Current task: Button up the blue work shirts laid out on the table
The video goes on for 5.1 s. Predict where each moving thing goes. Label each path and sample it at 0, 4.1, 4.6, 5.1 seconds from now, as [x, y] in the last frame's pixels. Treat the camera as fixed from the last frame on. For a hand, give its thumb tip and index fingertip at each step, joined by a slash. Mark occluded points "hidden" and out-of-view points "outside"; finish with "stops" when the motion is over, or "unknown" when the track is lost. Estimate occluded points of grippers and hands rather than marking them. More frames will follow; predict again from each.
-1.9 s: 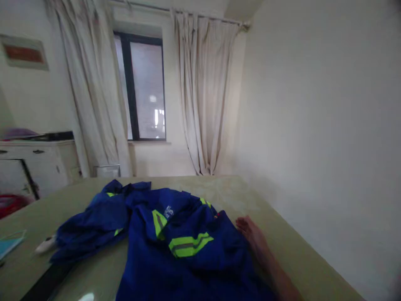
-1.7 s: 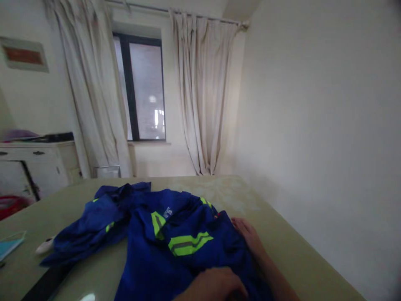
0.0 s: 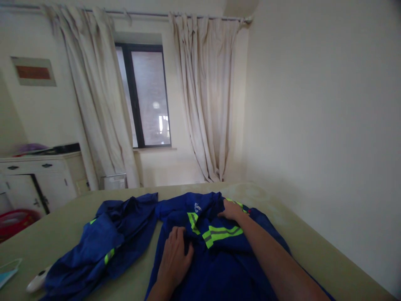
blue short-sleeved work shirt with reflective stripes: [216, 251] hidden [224, 262] [227, 272]

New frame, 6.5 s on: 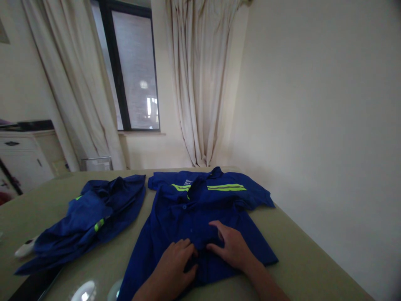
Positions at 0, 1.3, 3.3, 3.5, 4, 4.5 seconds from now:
blue short-sleeved work shirt with reflective stripes: [200, 224] [200, 225] [207, 244] [205, 232] [203, 229] [201, 218]
left hand: [192, 268]/[197, 260] [201, 277]/[211, 263] [158, 233]/[153, 243] [189, 199]/[191, 200] [191, 185]/[190, 187] [195, 184]/[196, 179]
right hand: [210, 244]/[209, 226] [215, 216]/[215, 221] [226, 245]/[223, 248] [211, 192]/[211, 187] [209, 186]/[210, 184] [204, 190]/[202, 181]

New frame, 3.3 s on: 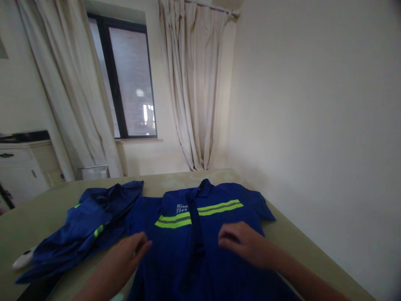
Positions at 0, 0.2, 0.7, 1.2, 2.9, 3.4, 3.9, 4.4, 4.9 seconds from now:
blue short-sleeved work shirt with reflective stripes: [204, 242] [203, 233] [202, 232] [199, 220] [202, 238] [205, 241] [204, 233] [205, 230] [201, 226]
left hand: [157, 236]/[152, 246] [187, 202]/[189, 202] [188, 188]/[188, 190] [192, 187]/[193, 182] unknown
right hand: [221, 242]/[220, 246] [208, 195]/[208, 190] [206, 189]/[207, 187] [201, 193]/[199, 184] [294, 228]/[298, 233] outside/[222, 279] outside/[212, 271] [233, 289]/[220, 284] [215, 215]/[213, 210]

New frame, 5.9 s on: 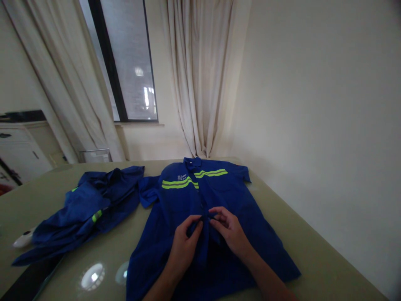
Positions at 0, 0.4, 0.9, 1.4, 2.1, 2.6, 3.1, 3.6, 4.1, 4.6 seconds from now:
left hand: [202, 221]/[205, 218] [199, 221]/[200, 220] [205, 226]/[205, 227] [206, 228]/[206, 230] [205, 227]/[202, 225] [206, 227]/[203, 227] [205, 226]/[204, 224] [204, 230]/[205, 223] [204, 229]/[205, 226] [205, 237]/[207, 232]
right hand: [209, 220]/[210, 213] [211, 220]/[215, 223] [208, 228]/[206, 220] [208, 226]/[206, 227] [208, 226]/[207, 225] [207, 229]/[206, 227] [206, 228]/[207, 224] [208, 225]/[210, 224] [209, 227]/[212, 225] [208, 232]/[210, 223]

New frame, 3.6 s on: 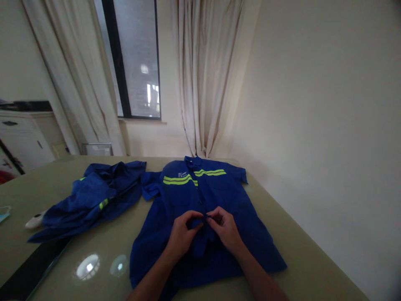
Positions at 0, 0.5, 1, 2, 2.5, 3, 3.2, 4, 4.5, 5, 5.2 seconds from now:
left hand: [202, 223]/[203, 217] [202, 222]/[203, 220] [203, 229]/[205, 225] [207, 231]/[206, 236] [212, 275]/[215, 269] unknown
right hand: [206, 218]/[208, 218] [207, 220]/[210, 219] [206, 224]/[208, 217] [206, 228]/[209, 225] [213, 219]/[216, 223] [216, 240]/[207, 238] [221, 224]/[216, 221] [218, 218]/[216, 216] [222, 208]/[222, 199] [219, 209]/[220, 196] [218, 210]/[221, 201]

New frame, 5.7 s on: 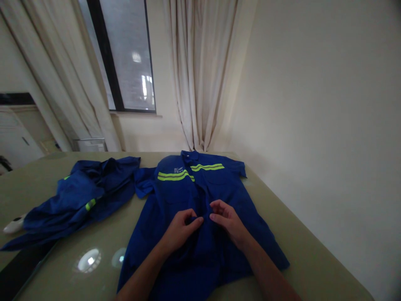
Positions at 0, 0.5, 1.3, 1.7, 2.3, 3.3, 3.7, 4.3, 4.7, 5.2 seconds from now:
left hand: [203, 217]/[197, 224] [201, 227]/[196, 218] [201, 220]/[203, 223] [202, 222]/[205, 222] [200, 220]/[204, 220] [198, 219]/[202, 219] [198, 219]/[201, 218] [202, 218]/[202, 219] stops
right hand: [209, 216]/[210, 209] [208, 218]/[206, 217] [208, 219]/[209, 223] [206, 223]/[208, 224] [207, 220]/[207, 224] [205, 217]/[205, 220] [205, 218]/[201, 218] [205, 216]/[204, 222] stops

